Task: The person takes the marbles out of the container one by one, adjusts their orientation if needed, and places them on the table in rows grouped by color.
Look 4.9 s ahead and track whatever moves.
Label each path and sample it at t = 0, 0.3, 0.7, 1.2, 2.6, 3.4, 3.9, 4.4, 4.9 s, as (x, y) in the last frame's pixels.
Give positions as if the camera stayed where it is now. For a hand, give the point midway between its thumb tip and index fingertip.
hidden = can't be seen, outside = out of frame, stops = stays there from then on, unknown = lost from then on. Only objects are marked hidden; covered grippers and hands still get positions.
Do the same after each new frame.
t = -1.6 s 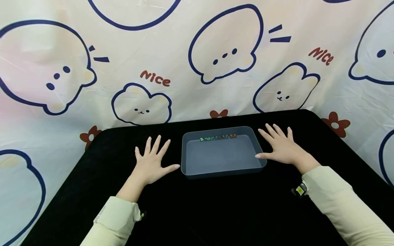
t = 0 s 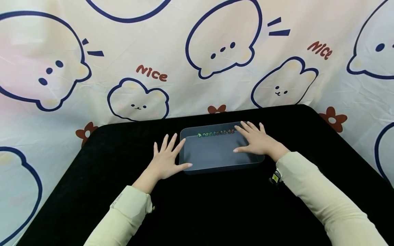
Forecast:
right hand: (231, 137) (229, 137) (228, 136) (226, 134) (229, 127) stops

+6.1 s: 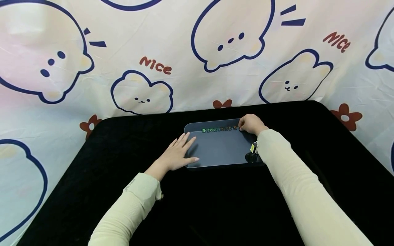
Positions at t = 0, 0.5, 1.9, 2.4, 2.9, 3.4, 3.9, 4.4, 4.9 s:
red glass marble: (239, 128) (240, 125) (231, 130) (225, 143) (215, 157) (204, 171) (197, 181) (195, 184) (190, 189)
right hand: (236, 129) (236, 126) (227, 132) (220, 143) (210, 157) (200, 171) (194, 180) (191, 184) (186, 189)

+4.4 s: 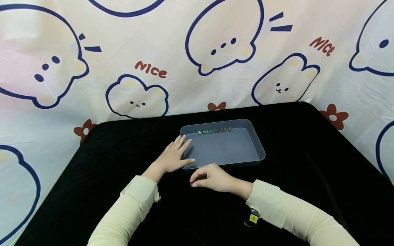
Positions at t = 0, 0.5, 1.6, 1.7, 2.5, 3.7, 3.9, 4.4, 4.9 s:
red glass marble: (191, 184) (187, 189) (185, 194) stops
right hand: (187, 184) (182, 190) (180, 194) (180, 194) (180, 194) (191, 187) (193, 183) (201, 171) (207, 159)

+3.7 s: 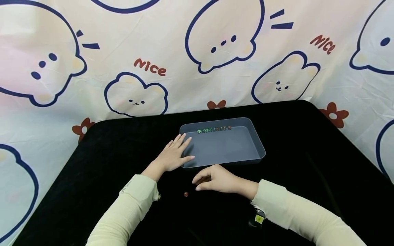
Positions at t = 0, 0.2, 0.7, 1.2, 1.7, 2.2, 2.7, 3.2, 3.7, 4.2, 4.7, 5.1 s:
right hand: (191, 186) (193, 182) (201, 170) (207, 158) (212, 146) (215, 138) (216, 130) (215, 126) (219, 124) (219, 120) (223, 122) (225, 122)

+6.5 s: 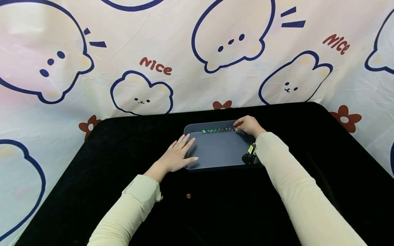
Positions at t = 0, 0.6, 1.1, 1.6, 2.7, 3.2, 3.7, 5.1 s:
red glass marble: (235, 128) (235, 129) (236, 130) (235, 130) (237, 123) (234, 122) (227, 126) (215, 152)
right hand: (231, 128) (231, 130) (231, 131) (231, 131) (232, 123) (230, 121) (222, 126) (211, 151)

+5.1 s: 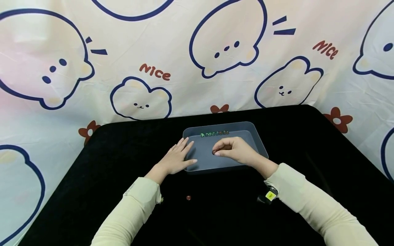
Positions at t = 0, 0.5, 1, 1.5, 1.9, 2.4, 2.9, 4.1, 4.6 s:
red glass marble: (214, 152) (211, 164) (211, 178) (209, 189) (210, 191) (211, 192) stops
right hand: (210, 152) (206, 164) (207, 179) (204, 189) (206, 192) (206, 193) (207, 194) (206, 188) (208, 180)

